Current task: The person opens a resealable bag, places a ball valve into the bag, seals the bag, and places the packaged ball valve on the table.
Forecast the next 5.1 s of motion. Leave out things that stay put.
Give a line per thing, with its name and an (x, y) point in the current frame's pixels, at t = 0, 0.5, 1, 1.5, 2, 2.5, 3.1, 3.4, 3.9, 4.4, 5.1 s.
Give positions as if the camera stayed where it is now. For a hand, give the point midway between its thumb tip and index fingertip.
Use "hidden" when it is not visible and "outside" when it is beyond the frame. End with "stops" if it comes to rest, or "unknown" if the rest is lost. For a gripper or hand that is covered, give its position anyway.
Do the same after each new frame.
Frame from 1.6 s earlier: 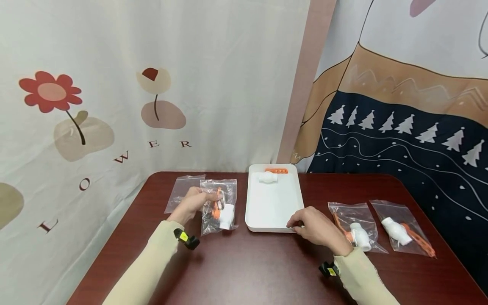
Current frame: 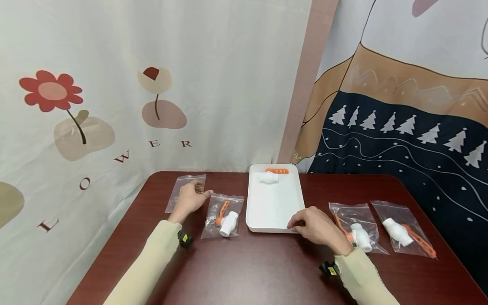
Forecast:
clear resealable bag: (185, 194) (187, 193) (187, 196) (187, 206) (185, 210) (186, 210) (186, 210) (187, 209) (184, 205) (188, 199) (195, 188)
left hand: (200, 188) (190, 189) (189, 199) (188, 209) (180, 197) (173, 198) (172, 199) (172, 194) (167, 183) (172, 175) (183, 166)

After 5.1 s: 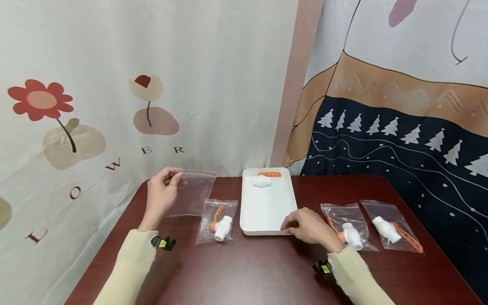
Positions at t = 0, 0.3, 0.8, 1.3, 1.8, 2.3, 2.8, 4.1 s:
clear resealable bag: (189, 193) (198, 193) (220, 200) (252, 219) (263, 237) (264, 233) (265, 219) (265, 223)
left hand: (176, 172) (184, 171) (207, 178) (239, 195) (260, 210) (257, 208) (252, 206) (257, 218)
right hand: (278, 231) (279, 231) (274, 218) (269, 207) (267, 213) (267, 218) (266, 215) (259, 221)

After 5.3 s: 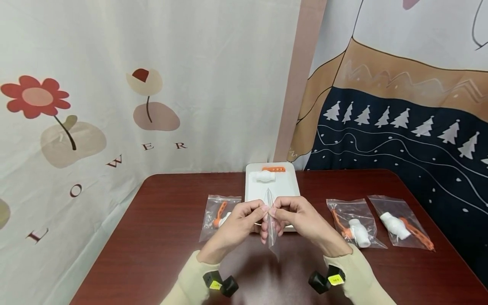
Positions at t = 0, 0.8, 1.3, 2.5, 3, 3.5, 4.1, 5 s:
clear resealable bag: (272, 225) (270, 226) (267, 224) (266, 227) (268, 226) (270, 229) (292, 219) (299, 216)
left hand: (262, 216) (260, 217) (255, 216) (238, 224) (247, 213) (247, 215) (250, 188) (264, 176)
right hand: (265, 218) (262, 218) (263, 219) (288, 228) (278, 219) (275, 217) (289, 202) (296, 199)

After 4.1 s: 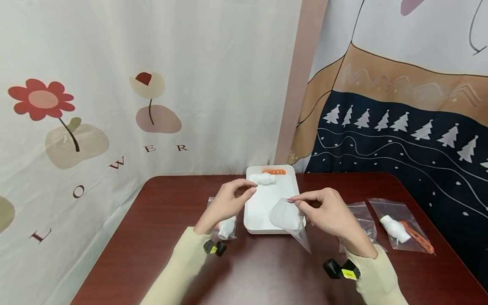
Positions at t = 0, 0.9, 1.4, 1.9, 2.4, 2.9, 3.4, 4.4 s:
left hand: (250, 190) (264, 178) (267, 179) (267, 180) (266, 181) (265, 181) (268, 179) (261, 170)

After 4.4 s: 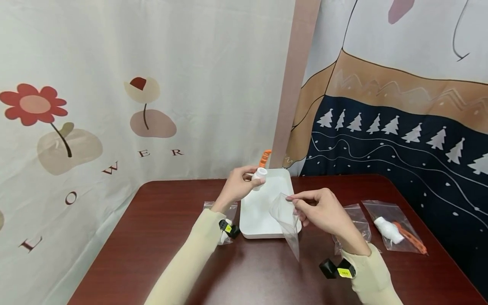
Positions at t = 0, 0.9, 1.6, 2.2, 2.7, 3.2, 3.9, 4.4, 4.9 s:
clear resealable bag: (287, 222) (278, 226) (272, 235) (271, 243) (278, 245) (281, 243) (281, 234) (280, 231) (276, 226)
white ball valve with orange handle: (261, 173) (252, 180) (256, 199) (261, 213) (266, 219) (264, 223) (265, 225) (268, 226) (273, 225)
left hand: (256, 174) (248, 186) (253, 206) (259, 219) (262, 222) (261, 219) (258, 224) (262, 223) (263, 221)
right hand: (286, 203) (274, 208) (266, 219) (265, 219) (267, 217) (266, 217) (265, 216) (268, 214) (269, 211)

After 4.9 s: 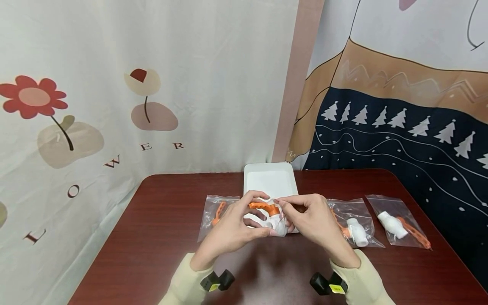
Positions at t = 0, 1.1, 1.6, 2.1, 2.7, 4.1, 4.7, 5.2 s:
clear resealable bag: (279, 220) (273, 228) (267, 228) (261, 223) (258, 224) (270, 219) (272, 218) (273, 216)
white ball valve with orange handle: (275, 219) (274, 233) (266, 232) (260, 229) (260, 233) (272, 227) stops
left hand: (266, 215) (254, 207) (257, 210) (247, 203) (239, 200) (242, 212) (246, 206) (249, 203)
right hand: (272, 205) (270, 208) (269, 214) (266, 229) (269, 225) (282, 202) (283, 200) (285, 197)

